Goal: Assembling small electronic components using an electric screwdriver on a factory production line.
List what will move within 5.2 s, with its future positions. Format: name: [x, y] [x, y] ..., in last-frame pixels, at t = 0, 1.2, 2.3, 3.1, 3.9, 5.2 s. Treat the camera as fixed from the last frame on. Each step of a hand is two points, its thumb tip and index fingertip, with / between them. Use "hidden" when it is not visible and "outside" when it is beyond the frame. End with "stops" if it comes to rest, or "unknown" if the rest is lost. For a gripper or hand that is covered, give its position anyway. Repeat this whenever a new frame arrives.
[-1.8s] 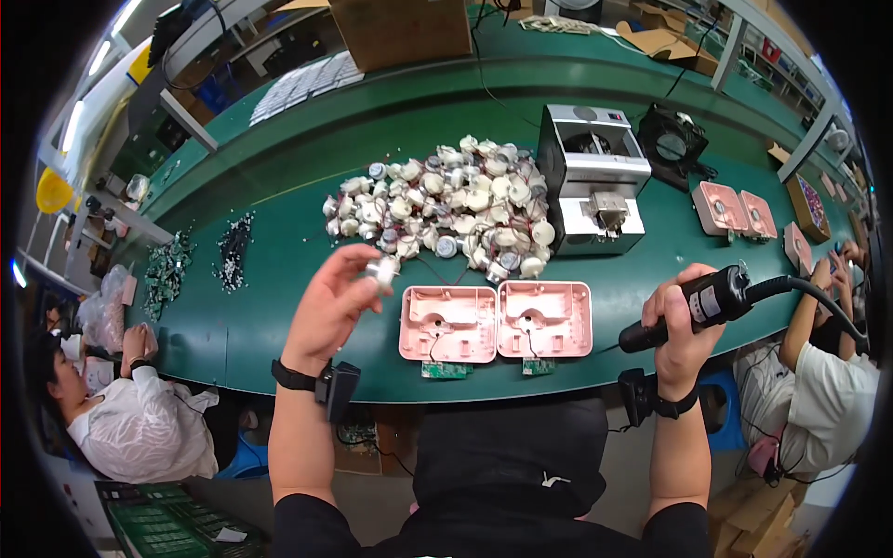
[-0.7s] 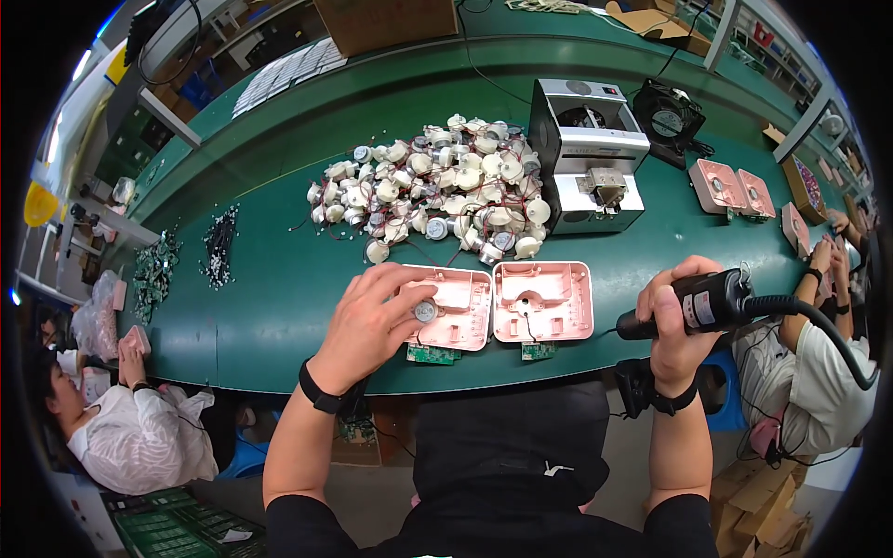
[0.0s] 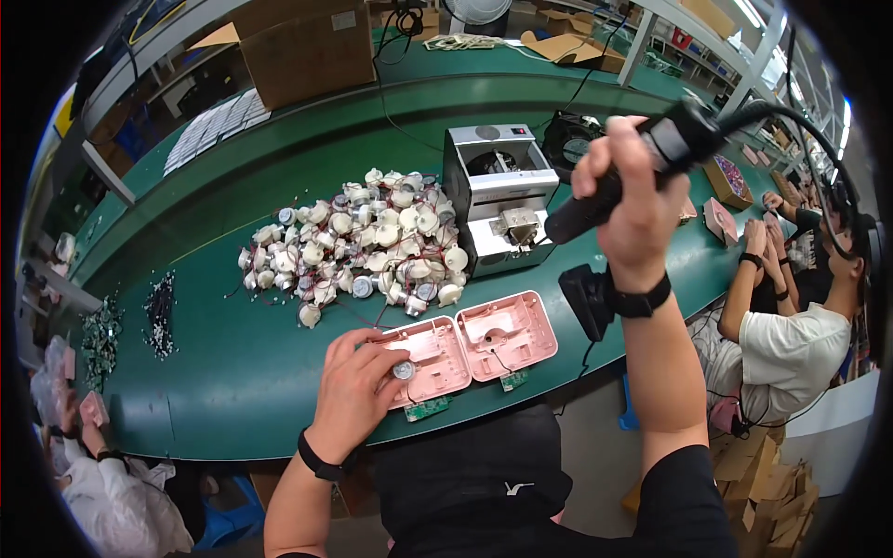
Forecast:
black electric screwdriver: [635, 170] [487, 304] [609, 168] [440, 324] [482, 329] [669, 286]
left hand: [399, 382]/[405, 358] [420, 373]/[423, 351] [421, 414]/[384, 323] [420, 399]/[390, 321] [407, 405]/[369, 321] [338, 384]/[321, 363]
right hand: [619, 126]/[612, 125] [429, 311]/[451, 279] [591, 127]/[583, 127] [386, 334]/[400, 291] [468, 313]/[462, 276] [669, 258]/[666, 255]

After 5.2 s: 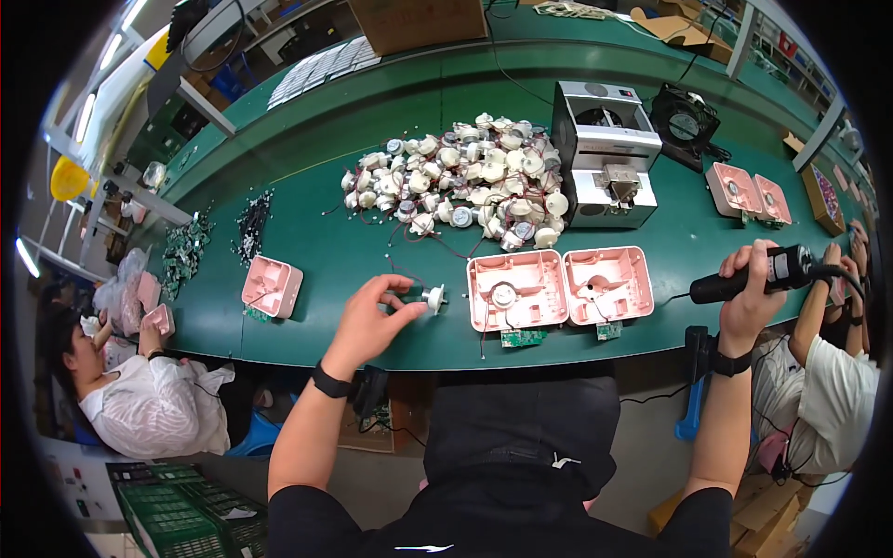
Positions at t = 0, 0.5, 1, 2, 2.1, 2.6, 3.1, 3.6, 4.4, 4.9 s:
black electric screwdriver: [754, 275] [753, 265] [753, 264] [744, 244] [746, 250] [720, 130] [740, 192] [694, 219] [700, 125] [674, 230]
small white motor with wires: [433, 299] [441, 303] [431, 288] [605, 293] [609, 288] [600, 286] stops
left hand: [420, 307]/[408, 286] [451, 319]/[434, 293] [426, 301]/[421, 283] [589, 303]/[597, 281] [589, 305]/[599, 277] [572, 336]/[591, 297] [574, 329]/[594, 296] [579, 332]/[596, 299] stops
right hand: [757, 245]/[755, 243] [750, 235]/[749, 232] [747, 231]/[745, 231] [721, 220]/[727, 227] [724, 226]/[729, 232] [708, 82]/[707, 121] [712, 149]/[705, 158] [653, 203]/[659, 211] [676, 86]/[676, 100] [631, 214]/[639, 204]

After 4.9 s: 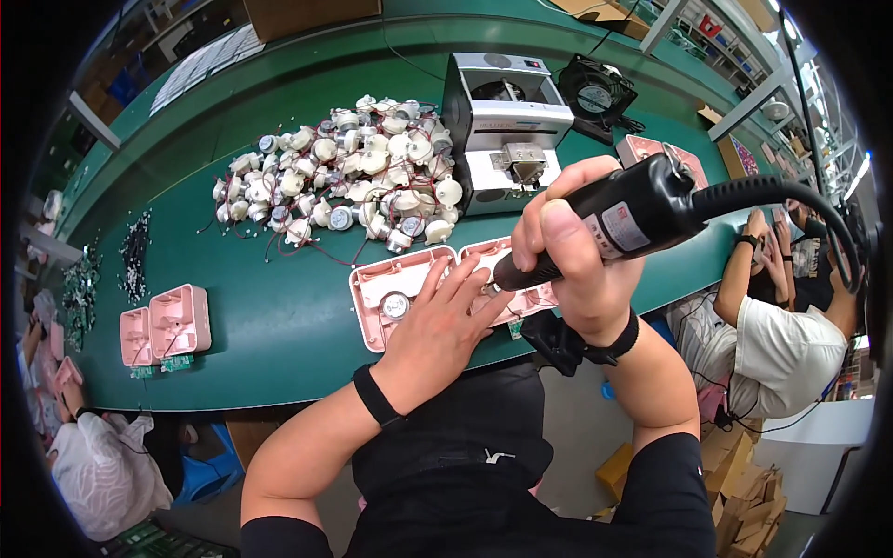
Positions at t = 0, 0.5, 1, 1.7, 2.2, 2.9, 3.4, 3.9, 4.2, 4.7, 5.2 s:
black electric screwdriver: [603, 223] [579, 216] [393, 323] [294, 282] [308, 287] [559, 328] [643, 222] [628, 213] [646, 225] [636, 234] [634, 224]
pink plastic housing: [395, 296] [395, 296] [395, 296] [528, 259] [660, 177] [664, 169] stops
pink plastic housing: [508, 279] [508, 279] [508, 279] [618, 250] [703, 181] stops
pink plastic housing: [179, 321] [179, 321] [179, 321] [179, 321] [179, 321] [179, 321] [213, 318] [430, 285] [449, 282] stops
pink plastic housing: [137, 336] [137, 336] [137, 336] [137, 336] [137, 336] [137, 336] [155, 338] [322, 314] [342, 308] stops
small white motor with wires: [395, 304] [395, 304] [459, 284] [521, 264] [661, 176] stops
small white motor with wires: [490, 286] [490, 286] [490, 286] [609, 254] hidden hidden hidden hidden hidden [700, 178] [700, 178]
left hand: [488, 330]/[508, 292] [487, 329]/[506, 289] [440, 401]/[420, 369] [329, 329]/[323, 330] [341, 335]/[333, 336] [298, 334]/[282, 313] [183, 334]/[175, 333] [389, 305]/[369, 274] [293, 231]/[281, 224] [251, 181]/[249, 158] [228, 190]/[220, 183]
right hand: [546, 207]/[555, 192] [531, 190]/[544, 181] [396, 345]/[428, 299] [589, 270]/[591, 262] [690, 172]/[693, 170] [553, 305]/[553, 269] [642, 183]/[646, 180] [619, 173]/[623, 177] [642, 191]/[644, 194] [630, 203]/[635, 206] [632, 191]/[635, 195]

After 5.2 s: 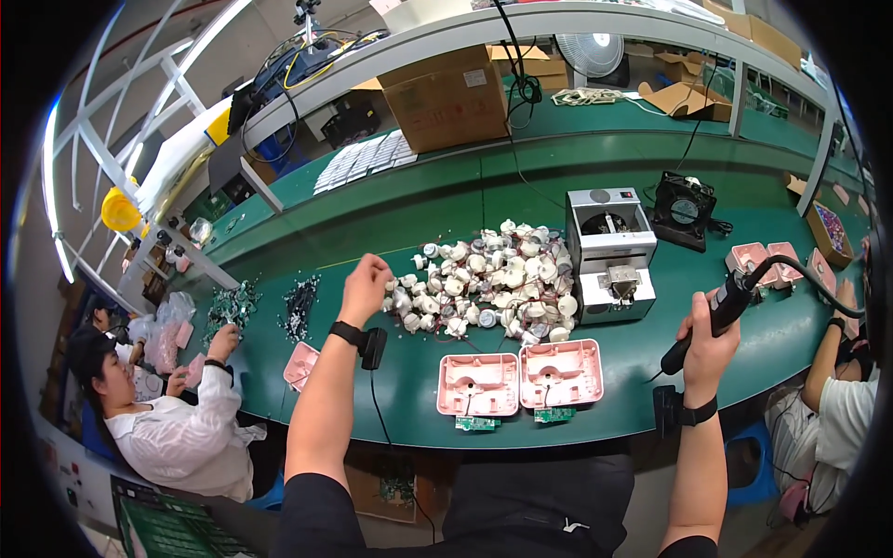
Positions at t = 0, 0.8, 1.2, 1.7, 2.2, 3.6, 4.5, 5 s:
black electric screwdriver: [705, 324] [709, 301] [683, 299] [698, 336] [720, 365] [675, 303] [671, 291] [694, 231]
small white motor with wires: hidden hidden hidden hidden hidden [418, 345] [484, 412] [532, 469]
small white motor with wires: hidden hidden hidden hidden hidden [417, 387] [457, 425] [501, 481]
left hand: [397, 279]/[390, 272] [373, 310]/[365, 295] [357, 285]/[349, 280] [335, 317]/[356, 314] [374, 340]/[388, 343] [426, 358]/[438, 333] [486, 433]/[498, 389] [529, 489]/[543, 455]
right hand: [701, 296]/[706, 299] [681, 298]/[679, 317] [658, 303]/[677, 301] [662, 328]/[678, 317] [699, 358]/[719, 347] [650, 297]/[659, 288] [642, 291]/[654, 287] [673, 196]/[674, 207]

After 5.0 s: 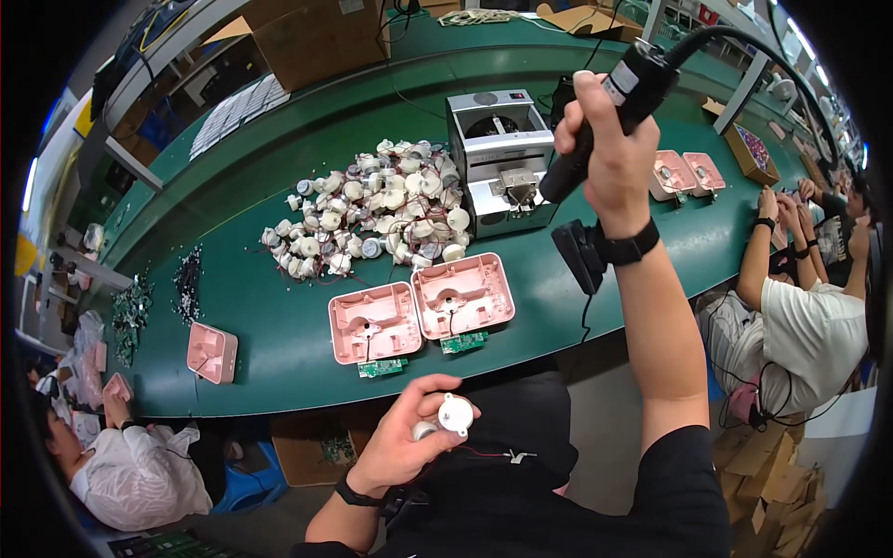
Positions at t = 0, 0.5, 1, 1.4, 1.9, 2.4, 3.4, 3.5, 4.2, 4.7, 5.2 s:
black electric screwdriver: [607, 123] [597, 140] [652, 242] [649, 250] [554, 225] [497, 213] [596, 121] [587, 115] [465, 243] [447, 236] [619, 159]
small white motor with wires: [453, 413] [439, 398] [450, 305] [457, 301] [450, 300] [446, 300] [493, 281] stops
small white motor with wires: [424, 431] [399, 418] hidden hidden hidden hidden hidden hidden hidden hidden hidden
left hand: [458, 434]/[463, 393] [434, 407]/[438, 381] [455, 313]/[438, 303] [460, 317]/[443, 296] [450, 318]/[441, 297] [450, 319]/[442, 297] [430, 352]/[417, 312] [433, 356]/[421, 317] [439, 349]/[431, 313] [439, 348]/[431, 310] [493, 332]/[482, 292]
right hand: [579, 84]/[579, 98] [577, 96]/[572, 119] [637, 213]/[630, 199] [630, 228]/[625, 209] [500, 223]/[511, 200] [439, 222]/[455, 223] [574, 83]/[572, 94] [564, 76]/[562, 93] [412, 256]/[428, 221] [405, 258]/[420, 228] [604, 123]/[598, 115]

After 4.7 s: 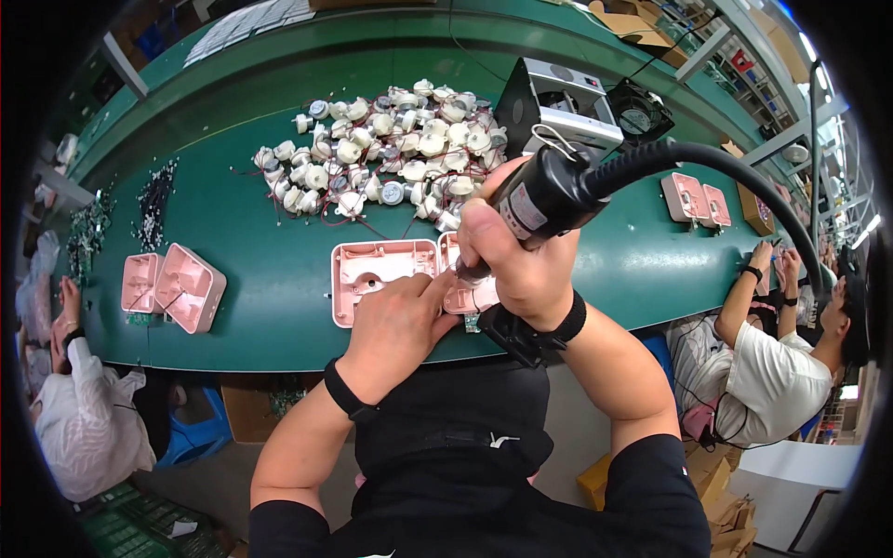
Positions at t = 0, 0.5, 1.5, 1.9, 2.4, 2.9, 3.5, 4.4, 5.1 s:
black electric screwdriver: [530, 206] [706, 188] [721, 278] [714, 317] [709, 323] [713, 327] [699, 307] [535, 227] [670, 136]
pink plastic housing: [382, 279] [382, 279] [382, 279] [382, 279] [382, 279] [382, 279] [466, 273] [453, 279] [457, 273]
small white motor with wires: hidden hidden [321, 280] [331, 295] [365, 322] [434, 280] stops
left hand: [450, 321]/[450, 278] [510, 313]/[509, 269] [320, 281]/[325, 254] [311, 288]/[334, 266] [344, 305]/[362, 294] [442, 299]/[450, 249] [442, 290]/[452, 250] [442, 289]/[449, 256] [440, 284]/[406, 231]
right hand: [474, 219]/[497, 189] [708, 154]/[698, 141] [740, 263]/[716, 230] [735, 321]/[711, 263] [724, 331]/[700, 272] [722, 341]/[704, 271] [707, 318]/[677, 253] [467, 235]/[499, 200] [656, 98]/[648, 110]

